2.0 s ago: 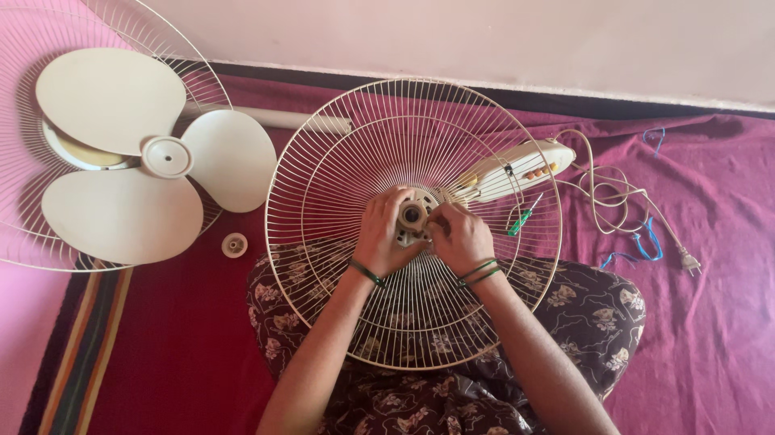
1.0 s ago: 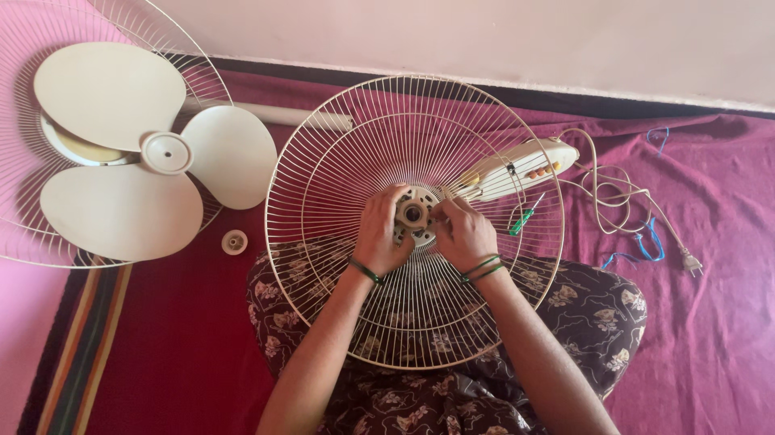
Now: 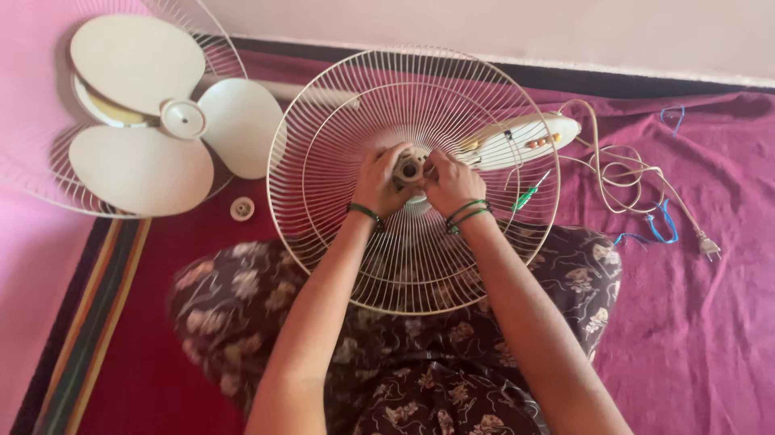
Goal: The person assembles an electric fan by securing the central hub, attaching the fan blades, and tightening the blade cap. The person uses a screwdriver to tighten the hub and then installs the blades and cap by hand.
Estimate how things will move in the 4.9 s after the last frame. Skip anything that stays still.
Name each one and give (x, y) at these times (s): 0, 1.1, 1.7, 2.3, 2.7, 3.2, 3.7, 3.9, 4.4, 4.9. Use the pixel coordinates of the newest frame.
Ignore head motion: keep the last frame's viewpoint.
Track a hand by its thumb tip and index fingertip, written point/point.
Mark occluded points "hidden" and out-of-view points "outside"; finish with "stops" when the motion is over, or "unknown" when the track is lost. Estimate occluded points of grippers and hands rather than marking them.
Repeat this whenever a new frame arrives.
left hand: (422, 191)/(409, 144) (417, 199)/(403, 154) (400, 193)/(399, 155) (390, 184)/(398, 154) (386, 176)/(393, 149) (395, 175)/(389, 147) (410, 188)/(399, 147) (395, 186)/(396, 146) (387, 176)/(388, 140) (386, 166)/(386, 140)
right hand: (420, 182)/(429, 169) (416, 185)/(426, 171) (419, 184)/(421, 162) (418, 180)/(424, 174) (419, 187)/(421, 185) (423, 185)/(416, 181) (430, 176)/(427, 168) (422, 201)/(420, 189) (433, 177)/(417, 152) (401, 227)/(391, 222)

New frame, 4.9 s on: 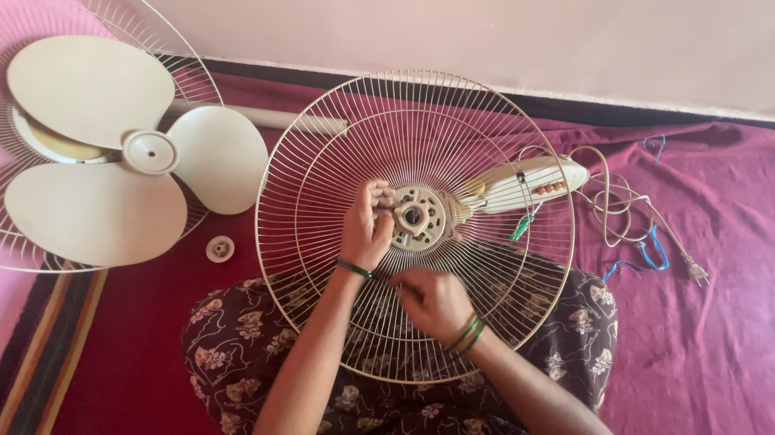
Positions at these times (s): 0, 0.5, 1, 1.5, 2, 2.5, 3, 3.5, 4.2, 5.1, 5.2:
left hand: (387, 210)/(386, 183) (423, 233)/(410, 187) (412, 236)/(414, 203) (392, 221)/(407, 192) (425, 241)/(409, 197) (395, 219)/(407, 196) (423, 243)/(411, 197) (394, 226)/(409, 201) (411, 237)/(406, 199) (430, 237)/(409, 200) (427, 236)/(405, 200)
right hand: (409, 281)/(397, 276) (442, 223)/(431, 204) (431, 239)/(435, 226) (384, 290)/(378, 288) (441, 225)/(438, 214) (409, 267)/(408, 269) (442, 229)/(436, 219) (373, 299)/(374, 292) (438, 218)/(436, 219) stops

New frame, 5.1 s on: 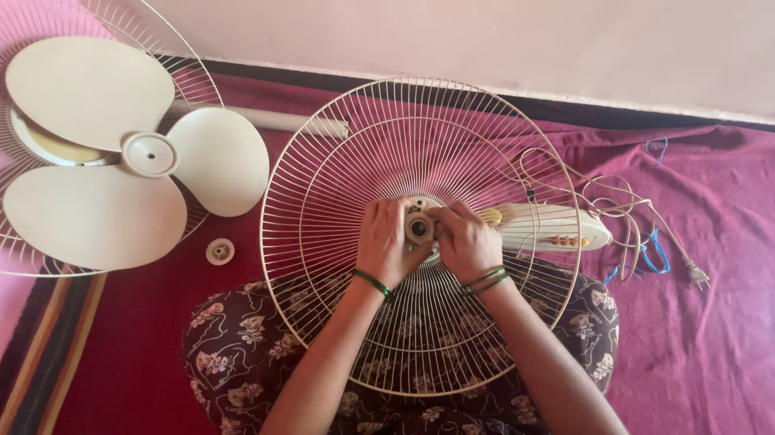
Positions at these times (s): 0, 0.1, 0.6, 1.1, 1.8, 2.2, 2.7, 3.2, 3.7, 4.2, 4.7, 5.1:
left hand: (430, 241)/(409, 204) (427, 239)/(405, 204) (394, 231)/(412, 205) (430, 242)/(406, 200) (426, 252)/(411, 196) (415, 241)/(410, 200) (406, 222)/(417, 195) (429, 246)/(405, 205) (408, 241)/(417, 207) (390, 237)/(396, 196) (404, 239)/(378, 182) (399, 232)/(381, 184)
right hand: (444, 221)/(434, 215) (442, 220)/(435, 219) (386, 288)/(381, 283) (441, 223)/(434, 211) (432, 242)/(423, 237) (440, 229)/(438, 227) (430, 252)/(426, 242) (444, 223)/(434, 214) (436, 247)/(438, 238) (440, 236)/(439, 230) (434, 217)/(417, 205) (434, 216)/(423, 208)

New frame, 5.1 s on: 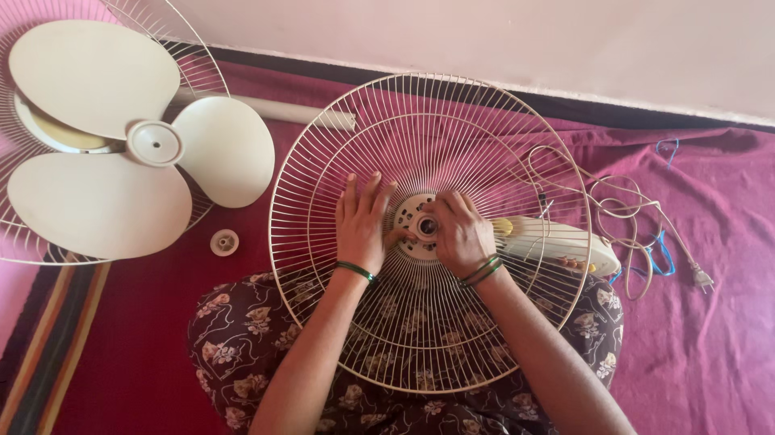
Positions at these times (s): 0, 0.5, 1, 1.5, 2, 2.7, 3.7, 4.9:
left hand: (408, 233)/(392, 184) (402, 212)/(383, 178) (417, 274)/(386, 181) (418, 257)/(385, 177) (425, 262)/(385, 178) (415, 238)/(385, 181) (407, 232)/(390, 182) (407, 231)/(387, 180)
right hand: (445, 218)/(434, 211) (431, 246)/(442, 217) (422, 250)/(438, 216) (409, 234)/(442, 222) (409, 236)/(430, 195) (423, 243)/(419, 203) (412, 241)/(424, 203) (441, 243)/(441, 234)

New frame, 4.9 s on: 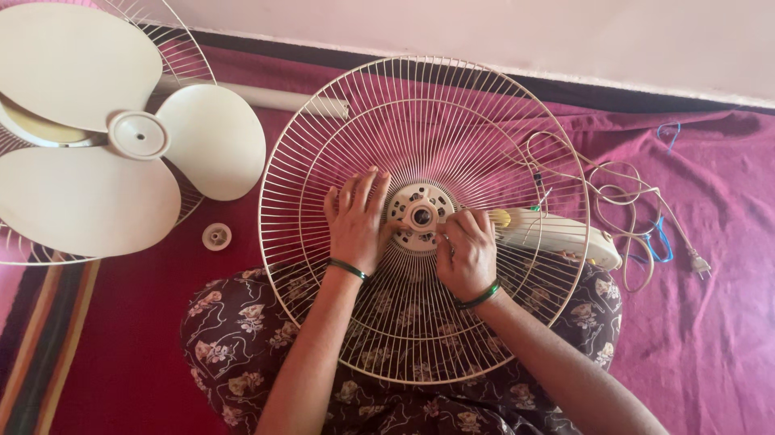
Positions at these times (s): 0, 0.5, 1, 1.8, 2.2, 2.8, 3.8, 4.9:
white wire rear fan grille: (424, 220) (425, 216) (430, 236) (432, 211) (430, 211) (434, 211) (420, 202) (428, 198)
cream plastic hub lock nut: (421, 216) (422, 213) (430, 228) (423, 197) stops
left hand: (406, 226)/(384, 174) (406, 224)/(385, 174) (405, 238)/(391, 180) (416, 238)/(398, 194) (422, 241)/(399, 192) (422, 238)/(413, 196) (418, 239)/(396, 189) (68, 104)/(65, 114)
right hand: (441, 238)/(441, 229) (440, 238)/(441, 229) (442, 250)/(444, 207) (427, 238)/(440, 184) (428, 235)/(435, 188) (441, 239)/(433, 190) (429, 219)/(426, 175) (428, 212)/(430, 184)

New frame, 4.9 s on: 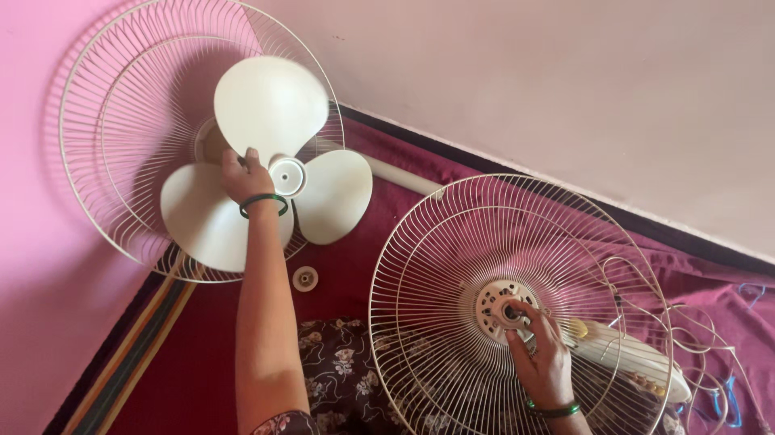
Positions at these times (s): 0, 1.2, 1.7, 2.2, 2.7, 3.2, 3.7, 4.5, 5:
white wire rear fan grille: (518, 317) (526, 351) stops
white three-blade fan propeller: (285, 176) (526, 304) (516, 302) (513, 302) (511, 306) (514, 306) (508, 304) stops
left hand: (251, 148)/(245, 154) (518, 259)/(510, 254) (517, 298)/(496, 248) (528, 349)/(548, 285) (520, 338)/(551, 259) (507, 304)/(539, 254) (503, 327)/(541, 276) (518, 347)/(526, 293) (518, 351)/(518, 299)
right hand: (510, 328)/(518, 301) (707, 426)/(703, 378) (668, 391)/(680, 353) (643, 391)/(689, 351) (530, 358)/(514, 303) (524, 348)/(515, 286) (518, 349)/(518, 301) (515, 348)/(525, 287) (513, 343)/(521, 288)

